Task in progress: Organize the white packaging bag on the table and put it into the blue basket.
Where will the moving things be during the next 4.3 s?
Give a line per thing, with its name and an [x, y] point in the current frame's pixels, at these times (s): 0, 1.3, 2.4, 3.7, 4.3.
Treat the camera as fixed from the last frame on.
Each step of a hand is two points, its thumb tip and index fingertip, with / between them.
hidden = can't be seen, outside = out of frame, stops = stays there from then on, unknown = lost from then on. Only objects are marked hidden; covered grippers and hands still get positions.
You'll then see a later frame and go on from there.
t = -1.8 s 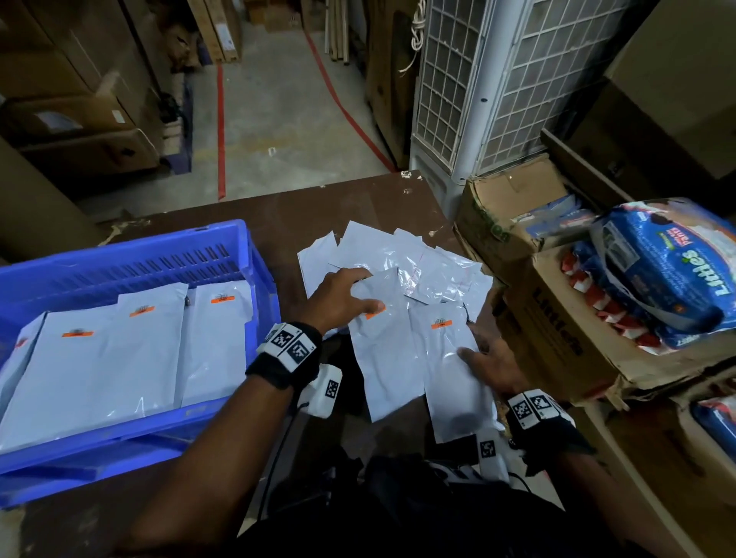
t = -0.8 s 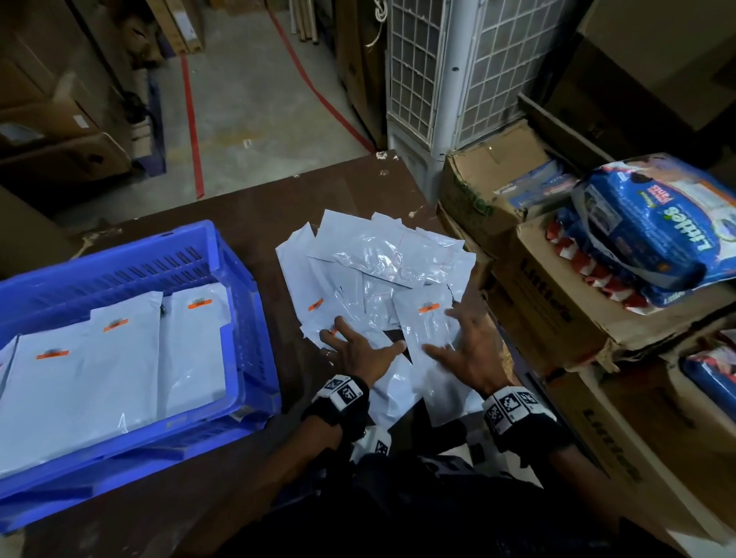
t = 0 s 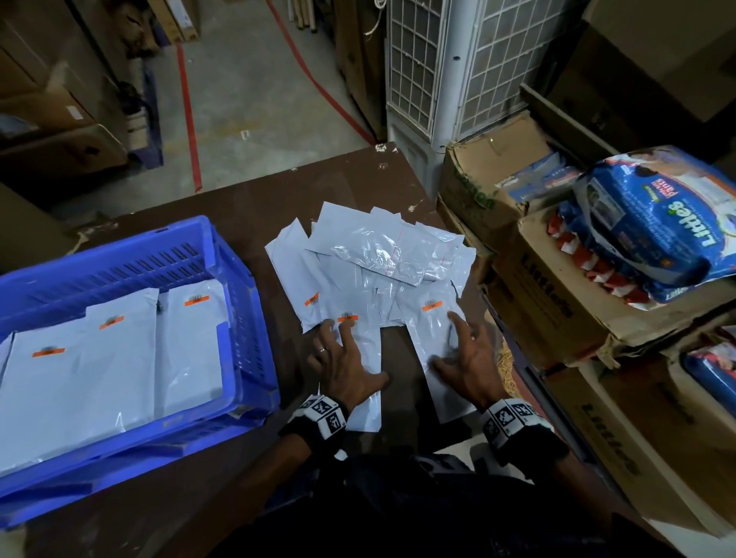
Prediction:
white packaging bag with orange label: [354, 362] [285, 288] [94, 349] [116, 368] [119, 361]
white packaging bag with orange label: [443, 351] [394, 295] [167, 321] [187, 345] [192, 346]
left hand: [388, 375]/[352, 322] [312, 302]/[260, 239] [115, 344]/[64, 317] [128, 414]/[139, 319] [124, 391]/[134, 303]
right hand: [428, 360]/[452, 312] [381, 310]/[411, 260] [149, 331]/[179, 293] [177, 386]/[177, 316] [170, 355]/[169, 305]

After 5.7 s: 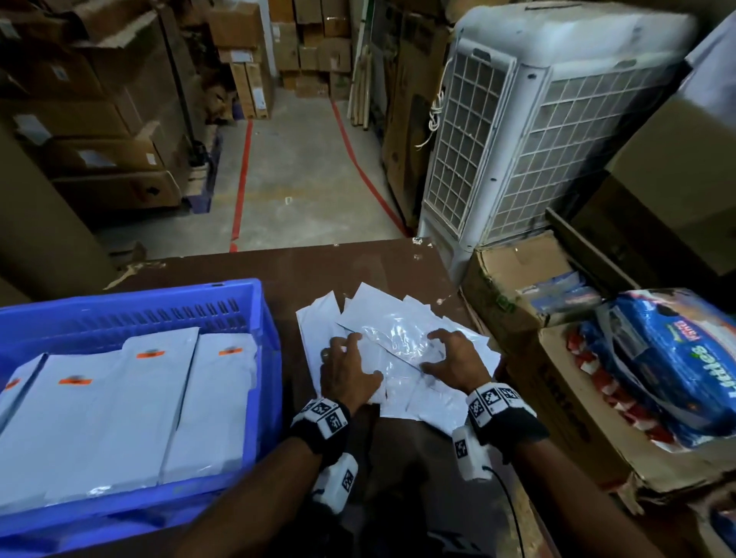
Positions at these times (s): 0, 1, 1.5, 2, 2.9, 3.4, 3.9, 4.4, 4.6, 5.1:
white packaging bag with orange label: [324, 336] [345, 334] [356, 343] [366, 360] [391, 354] [399, 360] [406, 389] [380, 407] [379, 409] [373, 402]
white packaging bag with orange label: [397, 327] [406, 335] [435, 366] [438, 378] [437, 390] [450, 391] [475, 391] [473, 397] [459, 404] [461, 415]
left hand: [379, 372]/[359, 337] [348, 384]/[346, 369] [346, 381]/[350, 370] [337, 362]/[349, 360] [354, 388]/[359, 364] [390, 398]/[381, 345] [370, 379]/[397, 380] [394, 406]/[389, 379] [386, 405]/[392, 365] [445, 426]/[465, 369]
right hand: [419, 368]/[428, 338] [445, 353]/[441, 348] [442, 407]/[445, 401] [450, 425]/[446, 418] [445, 427]/[446, 424] [457, 433]/[459, 421] [500, 433]/[491, 433] [506, 416]/[494, 420] [502, 406]/[482, 404] [485, 398]/[474, 400]

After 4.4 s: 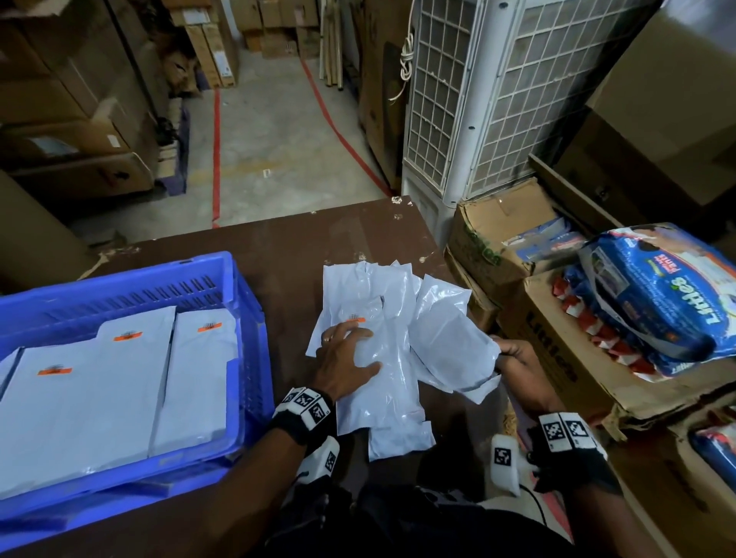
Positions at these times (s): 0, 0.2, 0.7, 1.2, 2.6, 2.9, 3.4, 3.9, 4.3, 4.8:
white packaging bag with orange label: [363, 366] [361, 368] [352, 361] [352, 361] [352, 361] [355, 369] [345, 375] [352, 381] [355, 337] [162, 327]
white packaging bag with orange label: [454, 347] [440, 356] [442, 366] [433, 339] [424, 348] [426, 357] [419, 374] [424, 374] [435, 331] [301, 313]
left hand: [378, 364]/[373, 339] [370, 364]/[374, 325] [426, 377]/[444, 321] [428, 333]/[418, 314] [396, 321]/[402, 324] [388, 324]/[385, 309] [378, 390]/[329, 345] [365, 393]/[329, 348] [365, 359]/[332, 304] [173, 333]/[134, 277]
right hand: [487, 362]/[476, 367] [481, 353]/[462, 352] [464, 347]/[453, 349] [497, 300]/[484, 293] [410, 371]/[456, 313] [419, 386]/[441, 340] [400, 395]/[431, 359] [418, 396]/[441, 359] [416, 366]/[446, 327] [260, 354]/[295, 306]

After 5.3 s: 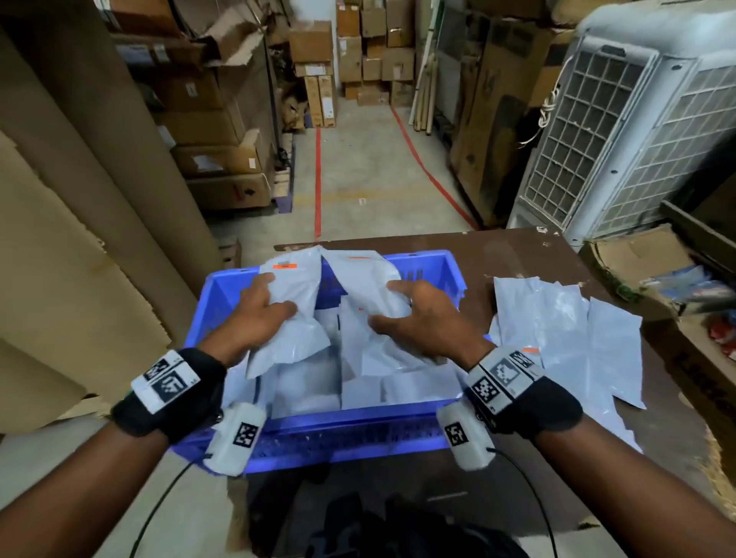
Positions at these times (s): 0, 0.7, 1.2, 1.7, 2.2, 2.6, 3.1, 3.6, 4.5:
white packaging bag with orange label: [287, 311] [246, 367] [241, 364] [246, 367] stops
white packaging bag with orange label: [379, 308] [301, 357] [301, 356] [308, 357] stops
white packaging bag with orange label: hidden [577, 383] [577, 383] [577, 383] [577, 383] [577, 383] [577, 383] [577, 383] [591, 399]
left hand: [301, 305]/[272, 276] [245, 363]/[231, 354] [221, 396]/[247, 340] [264, 422]/[274, 343] [264, 406]/[272, 375] [296, 353]/[287, 321] [376, 325]/[375, 303] [532, 322]/[531, 310] [581, 378]/[543, 338]
right hand: [369, 319]/[388, 283] [277, 357]/[311, 354] [309, 402]/[286, 336] [296, 413]/[295, 338] [294, 405]/[301, 344] [323, 354]/[322, 315] [422, 323]/[424, 298] [578, 352]/[577, 336] [570, 406]/[585, 358]

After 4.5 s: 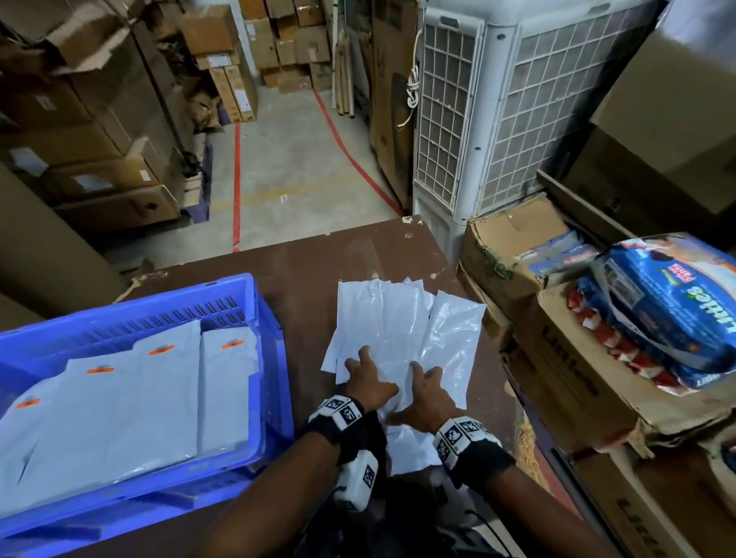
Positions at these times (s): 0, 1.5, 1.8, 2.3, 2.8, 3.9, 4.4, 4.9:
white packaging bag with orange label: [359, 328] [359, 328] [359, 328] [360, 329] [359, 327] [378, 391] [368, 404] [370, 408]
white packaging bag with orange label: [408, 408] [404, 372] [421, 387] [459, 395] [459, 397] [462, 398] [459, 402] [456, 402]
left hand: [397, 389]/[369, 348] [396, 384]/[376, 350] [411, 396]/[421, 370] [383, 344]/[348, 324] [383, 344]/[343, 308] [403, 388]/[354, 368] [398, 432]/[373, 373] [397, 420]/[371, 374]
right hand: [383, 422]/[411, 363] [449, 370]/[436, 354] [412, 382]/[435, 337] [437, 388]/[459, 348] [438, 390]/[464, 353] [443, 394]/[468, 357] [441, 396]/[465, 359] [443, 400]/[464, 362]

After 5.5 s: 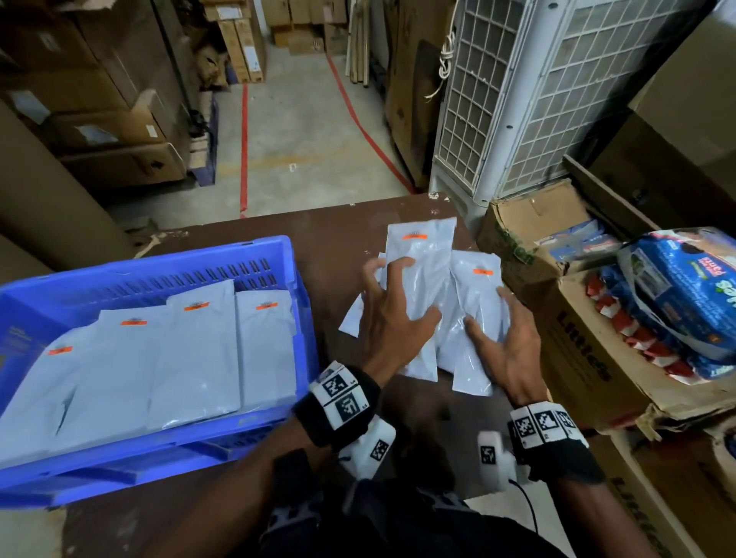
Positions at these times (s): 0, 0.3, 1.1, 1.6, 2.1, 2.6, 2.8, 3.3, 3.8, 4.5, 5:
white packaging bag with orange label: [414, 293] [300, 223] [35, 334] [40, 382] [43, 394] [59, 392] [63, 391] [62, 391] [54, 386] stops
white packaging bag with orange label: [476, 322] [407, 241] [171, 318] [114, 359] [105, 376] [120, 375] [123, 374] [111, 376] [118, 376] stops
left hand: [432, 308]/[410, 262] [314, 246]/[282, 202] [59, 333]/[17, 307] [41, 372]/[12, 343] [17, 395]/[25, 346] [21, 449]/[60, 352] [21, 451]/[59, 352] [20, 408]/[51, 335] [147, 329]/[155, 303] [380, 311]/[384, 295] [429, 330]/[423, 305]
right hand: [468, 316]/[500, 287] [387, 252]/[427, 210] [140, 323]/[168, 278] [75, 342]/[117, 307] [67, 381]/[97, 343] [80, 431]/[97, 346] [82, 431]/[103, 350] [62, 398]/[101, 337] [182, 322]/[202, 284] [423, 336]/[433, 318] [453, 335]/[471, 315]

